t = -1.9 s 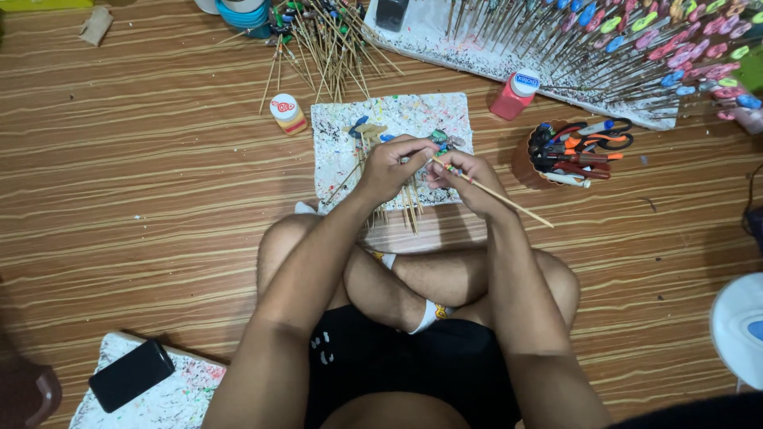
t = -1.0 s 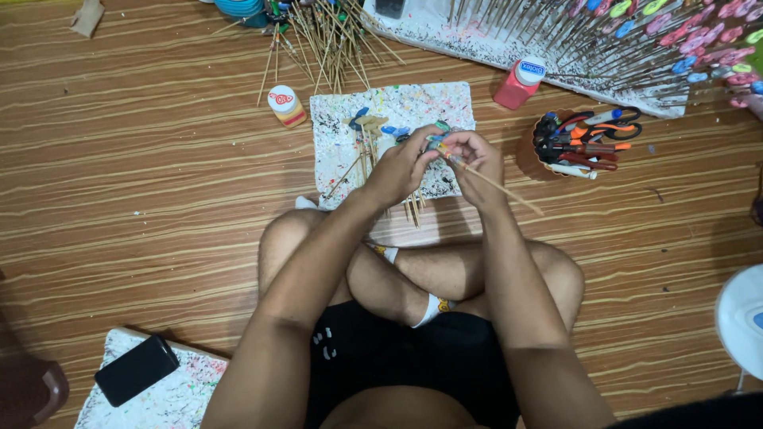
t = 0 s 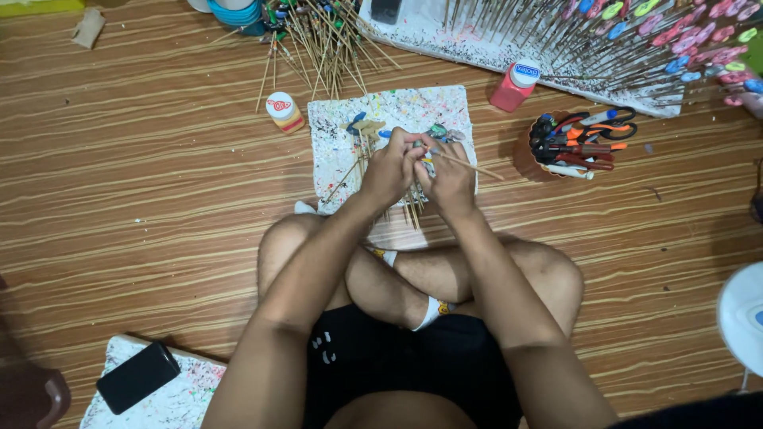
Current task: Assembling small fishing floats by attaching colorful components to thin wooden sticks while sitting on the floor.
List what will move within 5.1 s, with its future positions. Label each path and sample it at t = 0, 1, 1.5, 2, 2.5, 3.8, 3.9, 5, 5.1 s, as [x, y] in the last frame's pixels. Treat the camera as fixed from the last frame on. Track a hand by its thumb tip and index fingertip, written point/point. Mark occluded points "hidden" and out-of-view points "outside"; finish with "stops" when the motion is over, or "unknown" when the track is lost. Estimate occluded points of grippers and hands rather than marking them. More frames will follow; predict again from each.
thin yellow tool: [438, 155] [435, 162] [447, 151] [453, 161] [440, 171] [450, 160] [460, 153] [453, 149] [452, 152]
thin wooden stick: [465, 164] hidden hidden hidden hidden hidden [370, 110] hidden hidden
small gray-green float piece: [427, 158] [429, 153] [436, 152] [437, 165] [433, 174] [452, 147] [463, 141] [435, 145] [435, 148]
left hand: [421, 148]/[417, 139] [428, 153]/[421, 158] [434, 155]/[438, 128] [441, 177]/[442, 161] [438, 187]/[435, 170] [417, 137]/[414, 130] [377, 106]/[370, 92] [427, 151]/[426, 140] [431, 151]/[426, 141]
right hand: [417, 160]/[422, 137] [426, 156]/[433, 166] [442, 162]/[428, 144] [442, 167]/[447, 172] [438, 177]/[432, 167] [458, 150]/[452, 141] [466, 144]/[463, 137] [438, 151]/[439, 148] [435, 149]/[437, 146]

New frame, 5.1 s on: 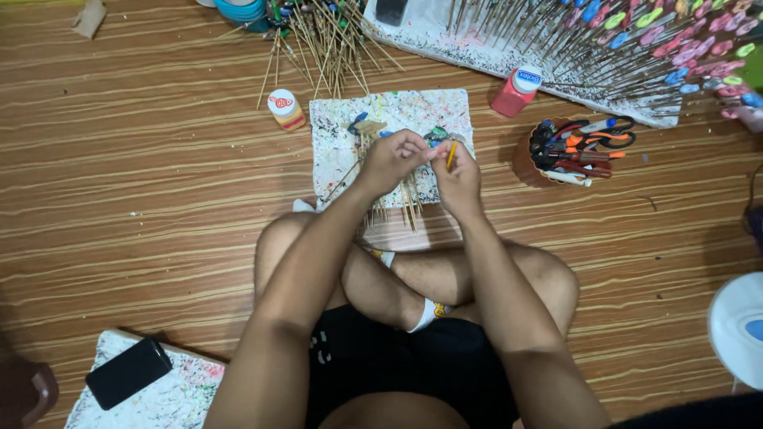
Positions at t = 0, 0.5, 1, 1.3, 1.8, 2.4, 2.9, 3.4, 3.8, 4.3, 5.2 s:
thin yellow tool: [451, 157] [441, 160] [458, 158] [462, 163] [457, 162] [477, 159] [470, 161] [480, 164] [470, 159] stops
left hand: [429, 156]/[425, 146] [429, 170]/[422, 152] [434, 156]/[433, 138] [422, 157]/[427, 152] [428, 156]/[433, 152] [426, 143]/[430, 146] [435, 162]/[426, 140] [435, 157]/[430, 141] [432, 151]/[432, 139] [434, 150]/[435, 146] [441, 155]/[441, 145]
right hand: [434, 154]/[436, 151] [427, 163]/[424, 163] [449, 147]/[443, 143] [431, 164]/[434, 156] [426, 158]/[429, 140] [437, 154]/[448, 141] [431, 161]/[445, 141] [438, 160]/[448, 150] [446, 155]/[443, 148] [450, 152]/[448, 150] [451, 150]/[450, 146]

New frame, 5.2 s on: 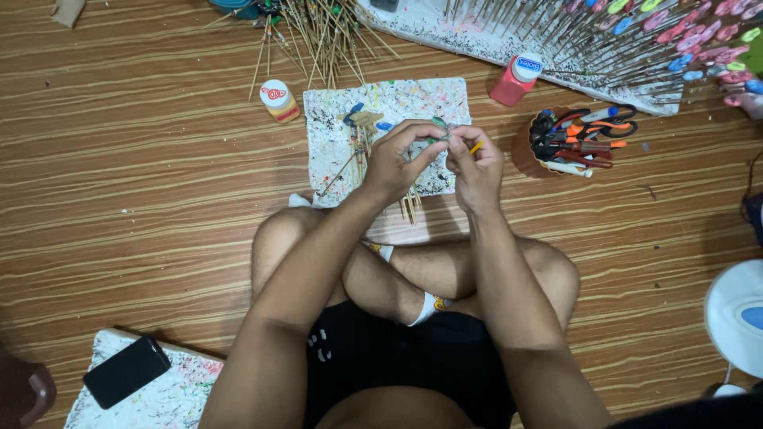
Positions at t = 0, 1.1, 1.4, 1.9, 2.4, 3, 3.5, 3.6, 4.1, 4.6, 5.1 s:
thin yellow tool: [475, 149] [471, 151] [477, 150] [468, 155] [474, 149] [475, 153] [480, 158] [480, 161] [483, 162] [463, 173] [476, 163]
right hand: [453, 137]/[452, 133] [446, 144]/[447, 124] [449, 141]/[446, 134] [457, 137]/[451, 139] [448, 142]/[445, 130] [452, 136]/[448, 138] [453, 142]/[451, 133] [450, 144]/[452, 132] [452, 146]/[453, 140] [444, 147]/[444, 144] [452, 153]/[446, 143]

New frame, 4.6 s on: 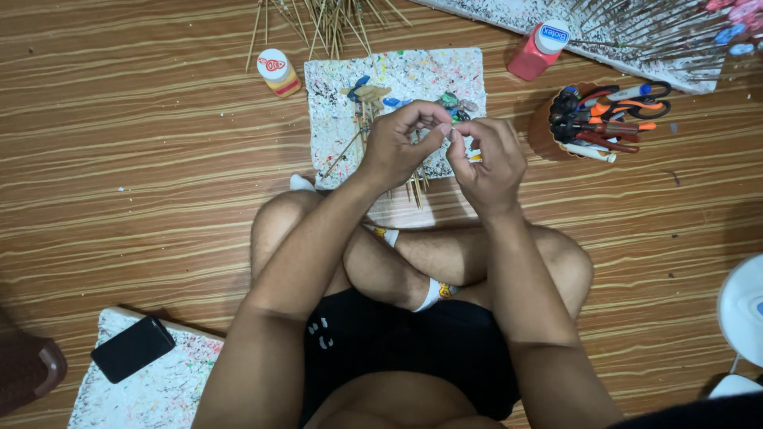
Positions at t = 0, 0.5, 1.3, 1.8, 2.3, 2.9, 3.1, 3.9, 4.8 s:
thin yellow tool: [476, 157] [490, 145] [488, 145] [495, 145] [510, 132] [476, 117] [447, 125] [468, 129] [469, 126]
small gray-green float piece: [452, 127] [453, 125] [460, 129] [459, 118] [477, 104] [460, 109] hidden hidden hidden
left hand: [446, 130]/[446, 118] [449, 126]/[451, 110] [454, 137]/[457, 121] [449, 120]/[449, 105] [432, 99]/[433, 87] [400, 80]/[403, 69] [411, 103]/[414, 90] [441, 128]/[446, 93] [452, 121]/[453, 98]
right hand: [457, 128]/[456, 125] [465, 134]/[458, 123] [471, 133]/[464, 131] [453, 129]/[467, 113] [481, 115]/[486, 104] [462, 117]/[466, 109] [434, 127]/[430, 126] [461, 129]/[456, 126] [456, 117]/[459, 113]

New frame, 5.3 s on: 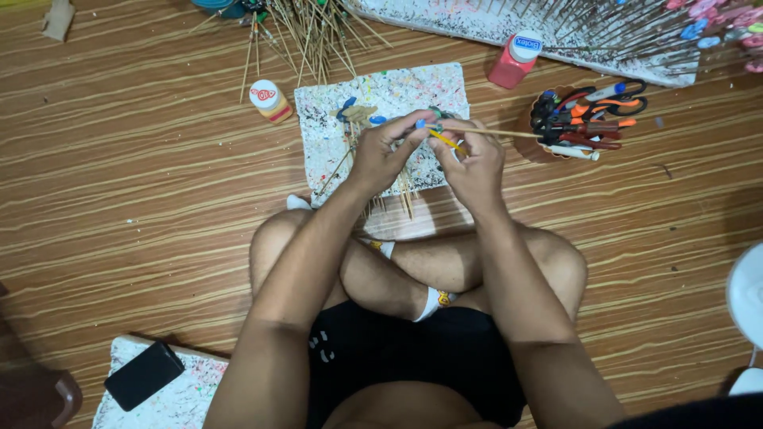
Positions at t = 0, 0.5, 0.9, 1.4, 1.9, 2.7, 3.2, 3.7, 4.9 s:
thin yellow tool: [446, 141] [435, 151] [423, 148] [435, 156] [436, 143] [444, 147] hidden hidden [454, 148]
thin wooden stick: [486, 131] [485, 163] [469, 180] [449, 202] [466, 171] [467, 192] [467, 185] [467, 179] hidden
small blue float piece: [421, 124] [429, 144] [423, 140] [426, 145] [434, 137] [428, 144] [423, 133] [429, 138] [436, 146]
left hand: [427, 132]/[432, 113] [423, 148]/[436, 129] [418, 152]/[426, 136] [420, 152]/[434, 138] [427, 138]/[434, 128] [434, 155]/[443, 116] [425, 140]/[425, 123] [435, 146]/[422, 131] [430, 156]/[430, 133]
right hand: [430, 140]/[438, 126] [440, 155]/[438, 153] [432, 153]/[433, 155] [445, 156]/[437, 168] [434, 150]/[432, 156] [439, 146]/[444, 135] [435, 154]/[435, 120] [428, 149]/[428, 125] [443, 151]/[435, 142]

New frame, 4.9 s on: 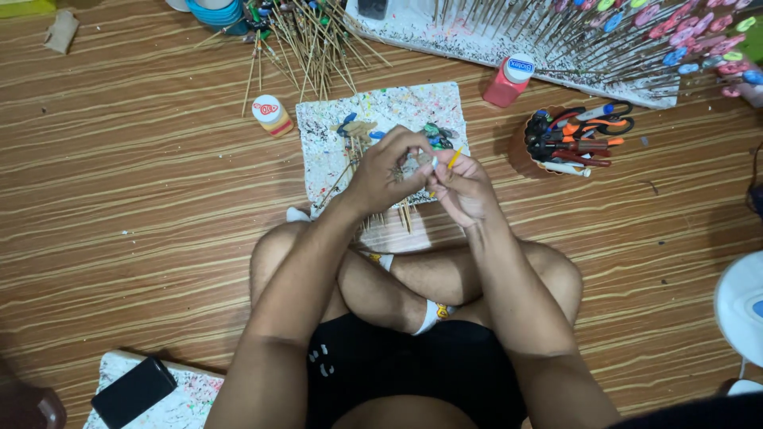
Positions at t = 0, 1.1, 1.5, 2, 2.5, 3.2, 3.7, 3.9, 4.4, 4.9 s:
thin yellow tool: [451, 164] [462, 157] [462, 154] [453, 160] [441, 172] [468, 156] [472, 161] [474, 155] [469, 158] [462, 158]
small blue float piece: [434, 162] [458, 140] [448, 145] [430, 153] [432, 171] [442, 155] [434, 148] [436, 149] [434, 145] [429, 154]
left hand: [429, 172]/[429, 149] [347, 123]/[344, 127] [384, 123]/[375, 116] [434, 162]/[426, 149] [429, 168]/[427, 153] [429, 162]/[431, 153] [426, 152]/[430, 146] [429, 153]/[431, 146] [428, 152]/[428, 147] [437, 164]/[423, 146]
right hand: [440, 167]/[433, 158] [463, 142]/[463, 141] [453, 144]/[450, 140] [429, 158]/[433, 148] [441, 160]/[430, 167] [427, 168]/[445, 137] [434, 155]/[440, 145] [437, 157]/[447, 147] [435, 151]/[439, 140] [433, 160]/[445, 124]

